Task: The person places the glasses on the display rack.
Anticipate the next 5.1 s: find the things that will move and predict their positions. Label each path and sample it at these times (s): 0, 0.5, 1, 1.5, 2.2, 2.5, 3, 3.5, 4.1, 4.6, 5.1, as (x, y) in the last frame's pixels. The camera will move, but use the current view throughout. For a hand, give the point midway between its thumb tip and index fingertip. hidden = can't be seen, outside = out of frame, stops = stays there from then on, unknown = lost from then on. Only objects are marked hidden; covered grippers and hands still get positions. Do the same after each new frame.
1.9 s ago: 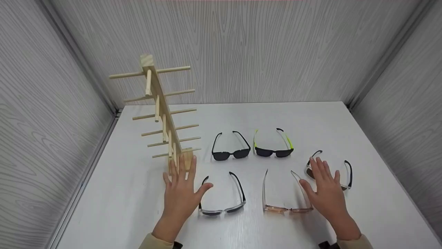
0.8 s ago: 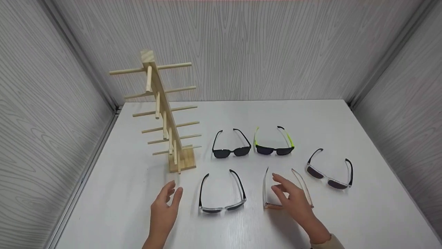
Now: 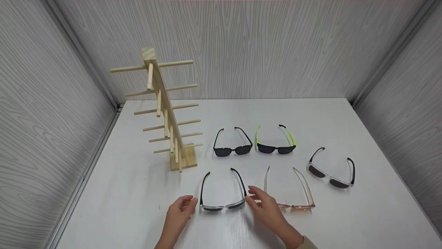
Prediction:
clear-framed sunglasses with black arms: (224, 206) (225, 206) (225, 206) (222, 206) (214, 200) (209, 198) (199, 195) (189, 190) (184, 179) (180, 173) (178, 169)
left hand: (192, 194) (200, 199) (201, 201) (200, 199) (189, 194) (184, 192) (173, 189) (164, 182) (159, 172) (155, 167) (152, 162)
right hand: (244, 188) (240, 191) (238, 191) (237, 191) (230, 184) (225, 182) (214, 178) (206, 172) (201, 163) (197, 159) (195, 156)

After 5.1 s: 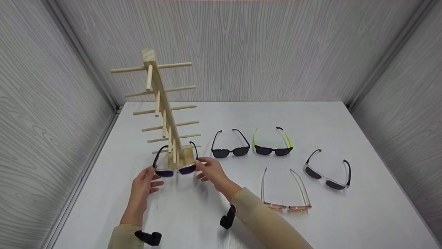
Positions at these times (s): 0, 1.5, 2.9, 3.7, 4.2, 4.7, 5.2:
left hand: (151, 163) (153, 170) (180, 179) (196, 176) (209, 176) (218, 178) (230, 178)
right hand: (193, 157) (198, 164) (226, 166) (251, 166) (270, 167) (294, 169) (309, 174)

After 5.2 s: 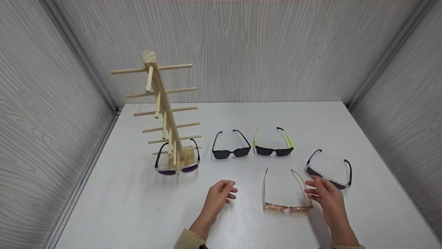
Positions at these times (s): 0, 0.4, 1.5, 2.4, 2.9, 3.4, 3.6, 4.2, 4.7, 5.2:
translucent pink glasses: (289, 207) (289, 207) (289, 207) (288, 208) (285, 203) (281, 200) (279, 199) (272, 196) (265, 192) (258, 190)
left hand: (231, 179) (246, 185) (261, 195) (264, 198) (261, 193) (256, 189) (254, 188) (247, 185) (240, 181) (233, 179)
right hand: (310, 174) (320, 180) (311, 198) (305, 198) (302, 194) (298, 192) (296, 192) (290, 188) (283, 184) (276, 180)

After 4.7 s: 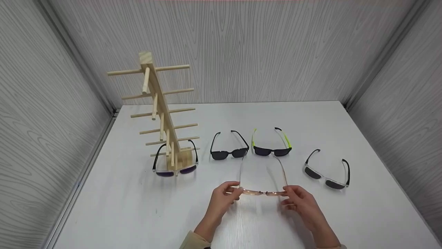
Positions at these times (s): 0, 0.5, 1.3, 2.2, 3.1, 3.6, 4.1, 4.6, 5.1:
translucent pink glasses: (264, 193) (256, 190) (243, 186) (232, 187) (216, 183) (208, 181) (199, 176) (187, 171) (179, 167)
left hand: (238, 182) (231, 180) (217, 177) (206, 180) (189, 180) (180, 181) (170, 176) (158, 168) (152, 163)
right hand: (281, 184) (274, 180) (261, 175) (250, 175) (233, 168) (225, 164) (215, 159) (207, 157) (201, 156)

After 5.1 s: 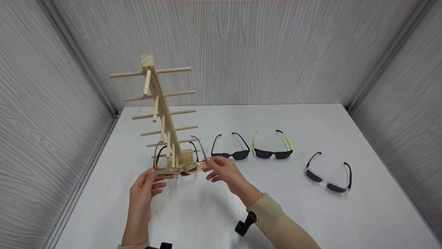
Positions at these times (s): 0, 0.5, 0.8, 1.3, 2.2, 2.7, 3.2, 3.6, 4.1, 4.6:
translucent pink glasses: (180, 169) (177, 166) (175, 165) (174, 165) stops
left hand: (153, 165) (149, 161) (149, 161) (149, 159) (149, 158) (149, 165) (153, 173) (160, 179) (169, 183) (180, 182)
right hand: (202, 158) (198, 158) (196, 158) (194, 158) (194, 154) (201, 158) (210, 163) (216, 167) (225, 165) (232, 165)

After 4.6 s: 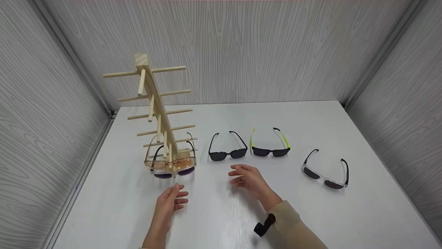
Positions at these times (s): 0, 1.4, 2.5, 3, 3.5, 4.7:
left hand: (178, 182) (205, 171) (212, 161) (210, 156) stops
right hand: (230, 163) (245, 162) (248, 153) (246, 150) (244, 148) (249, 151)

